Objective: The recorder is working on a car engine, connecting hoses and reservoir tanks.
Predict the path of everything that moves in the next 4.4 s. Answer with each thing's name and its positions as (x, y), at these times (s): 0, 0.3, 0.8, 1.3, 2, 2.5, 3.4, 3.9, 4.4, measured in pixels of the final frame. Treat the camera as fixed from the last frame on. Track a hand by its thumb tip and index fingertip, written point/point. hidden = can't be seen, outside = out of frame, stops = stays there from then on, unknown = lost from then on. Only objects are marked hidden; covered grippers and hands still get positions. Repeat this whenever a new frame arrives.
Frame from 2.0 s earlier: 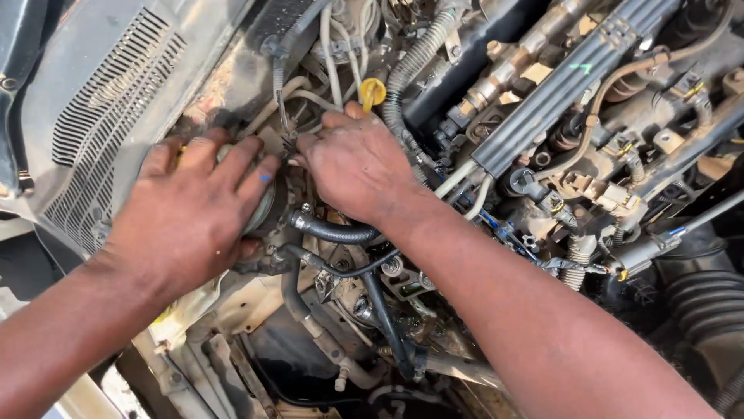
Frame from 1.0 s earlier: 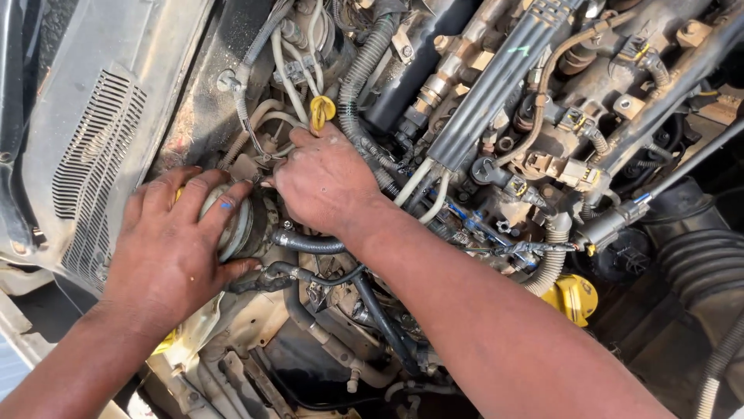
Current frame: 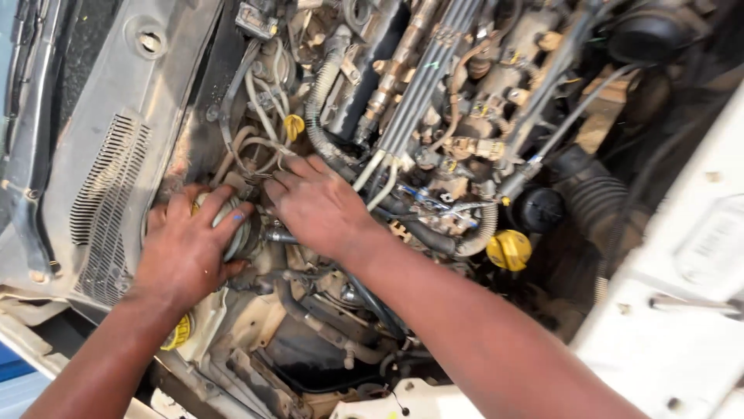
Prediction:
round fluid reservoir with yellow cap: (216, 225) (244, 215) (262, 218) (262, 238) stops
small metal bolt: hidden hidden outside outside (311, 220) (307, 215) (307, 211) (313, 209) (311, 206)
left hand: (245, 268)/(251, 203) (258, 250)/(268, 197) (278, 254)/(291, 200) (283, 272)/(293, 220) (278, 261)/(300, 221) (278, 259)/(301, 219) (290, 268)/(291, 213) (293, 269)/(293, 213) (289, 259)/(294, 209)
right hand: (290, 206)/(287, 188) (504, 311)/(507, 292) outside outside (310, 227)/(316, 219) (309, 218)/(312, 213) (310, 212)/(319, 214) (315, 211)/(325, 215) (315, 203)/(323, 214)

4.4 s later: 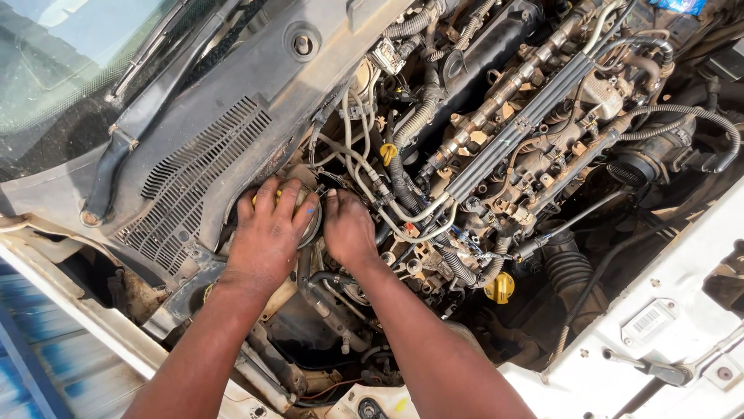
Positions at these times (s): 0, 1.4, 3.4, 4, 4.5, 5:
round fluid reservoir with yellow cap: (285, 214) (244, 177) stops
left hand: (289, 243)/(312, 193) (264, 362)/(244, 338) (250, 334)/(236, 311) (259, 276)/(248, 258) outside outside
right hand: (331, 190)/(331, 202) (490, 379)/(499, 366) outside outside unknown

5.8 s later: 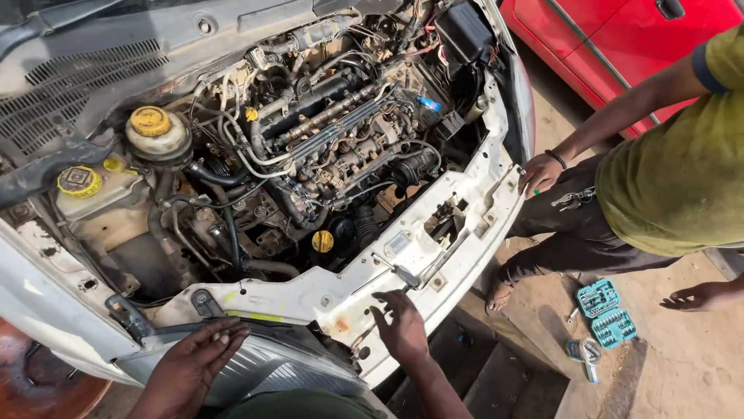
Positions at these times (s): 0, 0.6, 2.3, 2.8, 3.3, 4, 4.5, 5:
T-handle socket wrench with black grip: (406, 276) (405, 287) hidden hidden (457, 414) (351, 350) (321, 298) (299, 290)
small chrome socket: hidden (259, 328) hidden hidden (417, 302) (303, 292) (253, 245) (250, 247)
left hand: (225, 334)/(238, 324) (262, 300)/(277, 306) (391, 294)/(390, 290) (450, 266)/(451, 270) (416, 296)/(423, 295) (297, 278)/(301, 276) (281, 261)/(283, 251) (269, 258)/(269, 256)
right hand: (375, 309)/(377, 296) (401, 294)/(411, 282) unknown

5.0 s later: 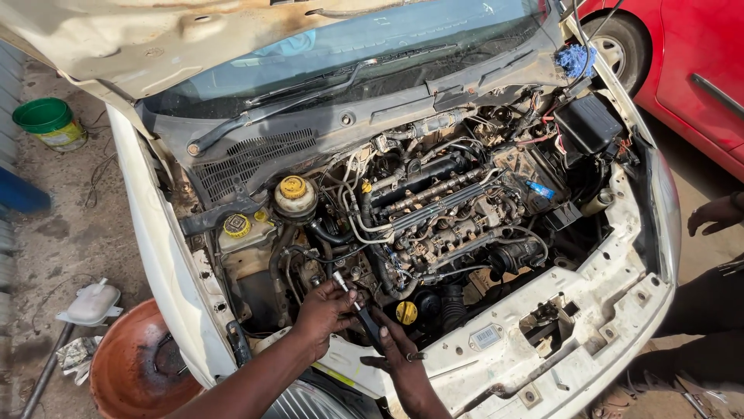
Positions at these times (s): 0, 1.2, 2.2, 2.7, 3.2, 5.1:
T-handle socket wrench with black grip: (370, 326) (351, 240) stops
small chrome socket: (338, 277) (331, 206) stops
left hand: (351, 290)/(352, 288) (256, 283)/(254, 266) (254, 280)/(252, 265) (254, 278)/(252, 266) (253, 279)/(251, 268) (256, 272)/(253, 263)
right hand: (379, 328)/(372, 316) (351, 248)/(360, 233) (362, 237)/(354, 246) (367, 234)/(354, 245) (362, 242)/(356, 256) (371, 240)/(362, 254)

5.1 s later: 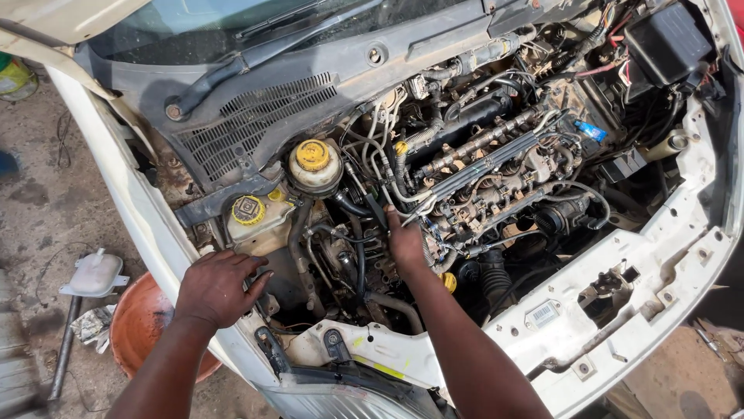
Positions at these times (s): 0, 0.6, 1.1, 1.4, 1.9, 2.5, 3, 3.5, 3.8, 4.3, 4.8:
T-handle socket wrench with black grip: (377, 211) (383, 212) (381, 211) (378, 225) (381, 223) (383, 225) (380, 218) (385, 213) (382, 212) (379, 225) (379, 217)
left hand: (269, 274)/(263, 259) (274, 275)/(265, 264) (281, 279)/(274, 261) (342, 245)/(366, 212) (369, 212)/(378, 211) (364, 205)/(377, 202) (363, 201)/(376, 199) (361, 202)/(374, 198) (361, 202)/(373, 197) (358, 202)/(372, 197) (354, 201)/(369, 197)
right hand: (396, 213)/(384, 227) (383, 222)/(392, 212) (394, 212)/(380, 220) (390, 219)/(389, 215) (397, 220)/(383, 231) (389, 219)/(389, 224) (392, 215)/(381, 225) (389, 222)/(394, 216) (382, 219)/(391, 215) (387, 220)/(382, 223) (384, 218)/(372, 235)

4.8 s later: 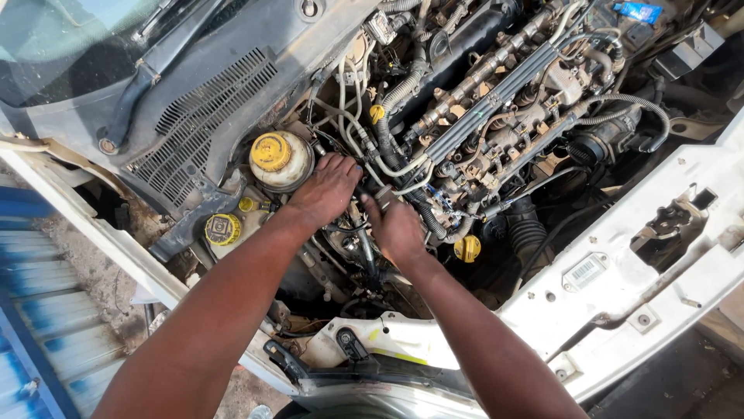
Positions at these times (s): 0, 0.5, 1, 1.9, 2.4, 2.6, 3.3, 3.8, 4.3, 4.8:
left hand: (332, 183)/(349, 173) (333, 181)/(349, 170) (339, 185)/(353, 168) (333, 180)/(349, 167) (337, 179)/(350, 166) (340, 177)/(351, 163) (339, 208)/(337, 171) (340, 212)/(331, 189) (338, 200)/(335, 183) (386, 214)/(370, 175)
right hand: (370, 194)/(365, 213) (367, 200)/(380, 181) (381, 180)/(361, 197) (363, 194)/(372, 188) (379, 188)/(356, 206) (365, 194)/(371, 187) (375, 196)/(360, 206) (377, 185)/(364, 201) (359, 198)/(368, 191) (376, 198)/(376, 186)

